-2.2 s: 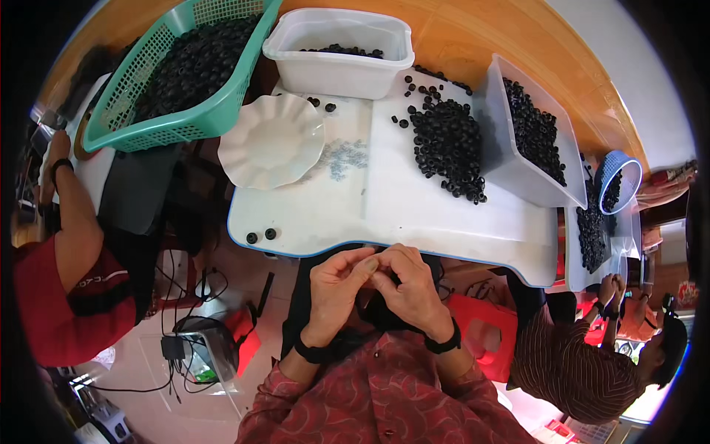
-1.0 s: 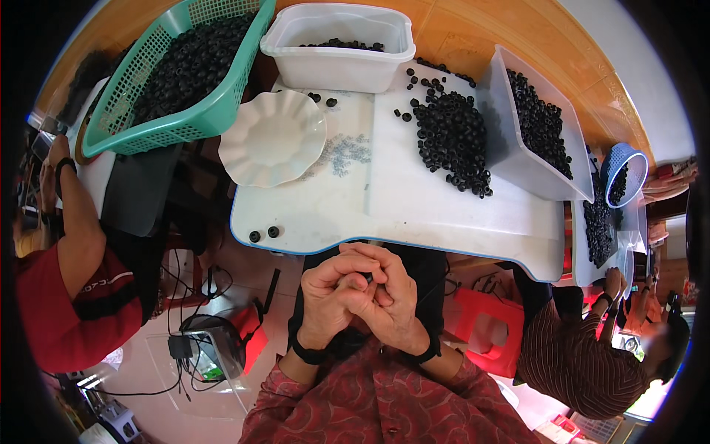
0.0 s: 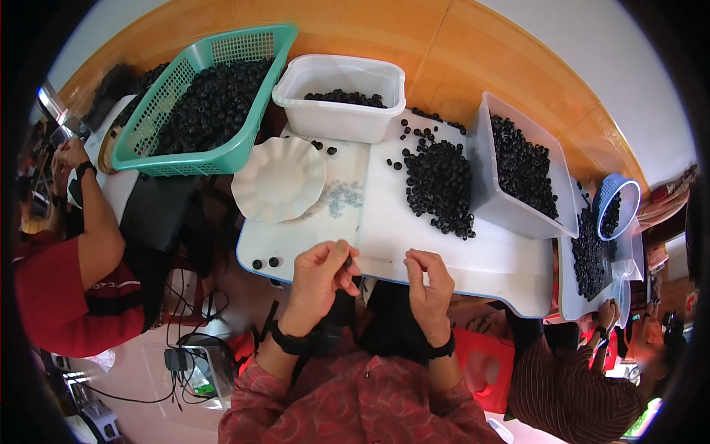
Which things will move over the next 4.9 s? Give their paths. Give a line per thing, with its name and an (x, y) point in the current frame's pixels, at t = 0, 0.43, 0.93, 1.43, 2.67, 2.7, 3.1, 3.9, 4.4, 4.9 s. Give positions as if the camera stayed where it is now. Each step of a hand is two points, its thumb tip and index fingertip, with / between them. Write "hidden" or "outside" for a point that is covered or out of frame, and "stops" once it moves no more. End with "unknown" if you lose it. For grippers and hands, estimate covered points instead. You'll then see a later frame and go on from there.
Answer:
round black plastic cap: (347, 262) (352, 127) hidden hidden hidden hidden hidden hidden hidden hidden
handful of small black plastic parts: hidden hidden hidden (427, 202) (420, 230) stops
left hand: (342, 241)/(356, 253) (349, 106)/(356, 126) (386, 143)/(387, 147) (408, 207)/(427, 195) (408, 242)/(417, 218) (408, 242)/(416, 217) (404, 254)/(401, 218) (406, 253)/(401, 220) (391, 239)/(397, 220) (394, 235)/(397, 219)
right hand: (411, 262)/(415, 254) (416, 254)/(418, 249) (414, 256)/(417, 251) (422, 257)/(427, 250) (431, 245)/(436, 229) (432, 246)/(437, 230) (466, 251)/(474, 230) (435, 247)/(440, 227) (420, 260)/(428, 250) (420, 255)/(427, 250)

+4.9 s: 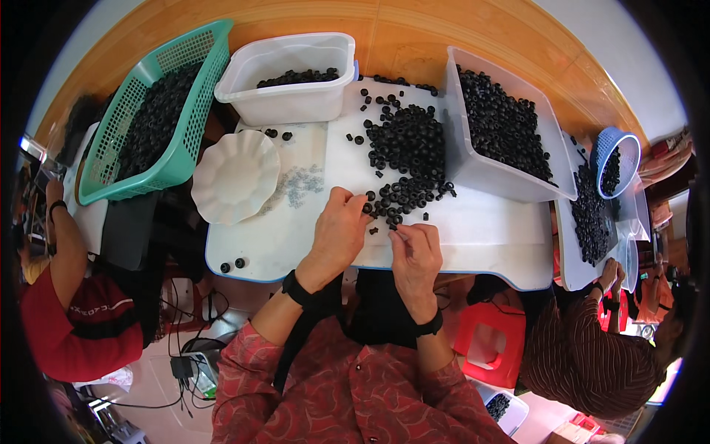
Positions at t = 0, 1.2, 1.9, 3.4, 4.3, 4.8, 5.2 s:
round black plastic cap: (367, 208) (357, 244) (310, 265) (304, 268) (314, 274) (319, 276) (323, 276)
left hand: (365, 217)/(366, 198) (363, 253)/(364, 235) (295, 259)/(308, 254) (291, 262)/(305, 258) (310, 270)/(321, 267) (307, 267)/(324, 267) (314, 268)/(329, 265)
right hand: (396, 235)/(402, 229) (380, 230)/(384, 223) (324, 220)/(322, 213) (318, 272)/(321, 259) (321, 281)/(324, 261) (329, 274)/(327, 258) (327, 275)/(328, 259)

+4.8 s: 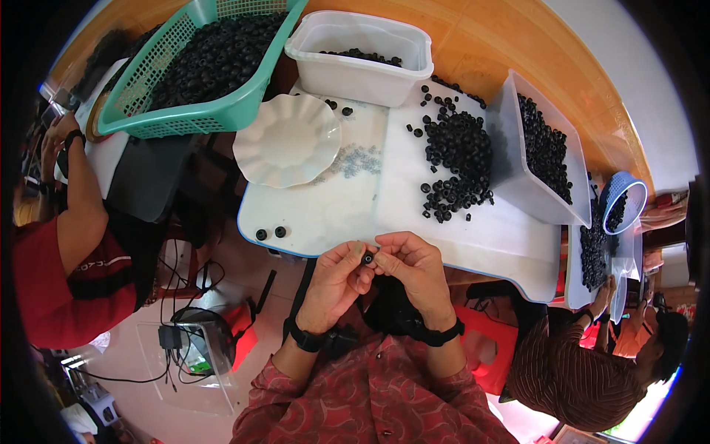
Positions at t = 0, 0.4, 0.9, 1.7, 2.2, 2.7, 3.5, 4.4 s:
round black plastic cap: (367, 258) (371, 257) (376, 257) (375, 255) stops
small black plastic insert: hidden hidden hidden (419, 217) (405, 229) (391, 243) (385, 250) (386, 250)
right hand: (380, 257)/(378, 240) (377, 258)/(379, 241) (422, 234)/(426, 227) (422, 221)/(427, 221) (409, 234)/(408, 224) (396, 247)/(394, 236) (387, 257)/(383, 242) (388, 256)/(388, 245)

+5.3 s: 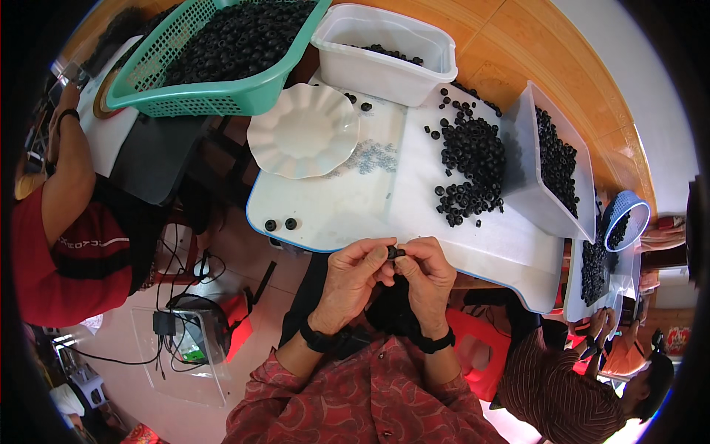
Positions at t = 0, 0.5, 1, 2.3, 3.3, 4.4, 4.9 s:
round black plastic cap: (390, 252) (389, 250) (388, 247) (389, 254) hidden hidden (376, 258)

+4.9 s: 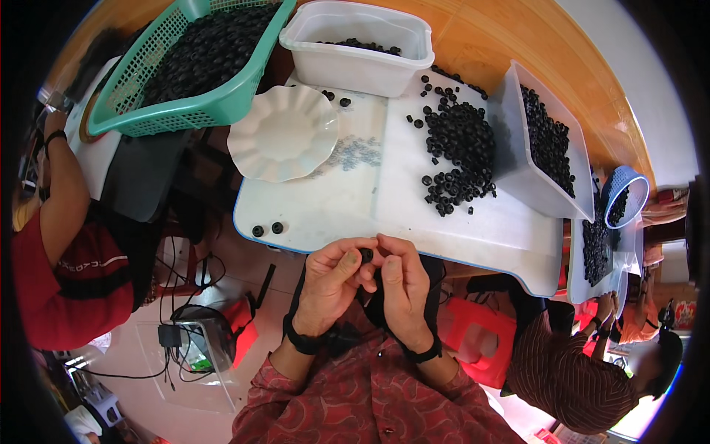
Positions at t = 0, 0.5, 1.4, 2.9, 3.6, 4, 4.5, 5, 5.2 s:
round black plastic cap: (365, 255) (370, 256) (369, 259) (384, 260) (382, 260) (381, 256) (375, 254) stops
left hand: (355, 252)/(374, 243) (356, 260)/(372, 248) (360, 262)/(376, 251) (380, 275)/(382, 248) (377, 271)/(381, 247) (376, 269)/(377, 247) (372, 263)/(372, 243) (371, 266)/(373, 245) (374, 269)/(377, 248)
right hand: (381, 261)/(383, 239) (343, 267)/(370, 233) (348, 266)/(373, 229) (393, 265)/(387, 246) (390, 269)/(389, 252) (390, 264)/(391, 252) (395, 260)/(384, 252) (387, 255)/(384, 269) (388, 255)/(384, 271)

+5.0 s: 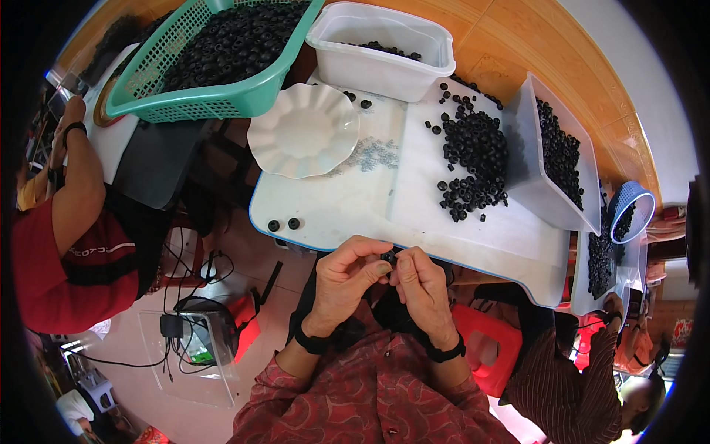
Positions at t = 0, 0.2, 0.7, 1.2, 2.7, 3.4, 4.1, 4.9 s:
left hand: (385, 267)/(388, 246) (388, 269)/(393, 248) (388, 270)/(391, 255) (387, 276)/(392, 260) (374, 265)/(385, 253) stops
right hand: (402, 257)/(397, 271) (403, 257)/(397, 272) (400, 263)/(401, 270) (397, 272)/(402, 273) (388, 278)/(397, 274) (392, 280)/(401, 277) (391, 276)/(399, 270) (393, 273)/(399, 268)

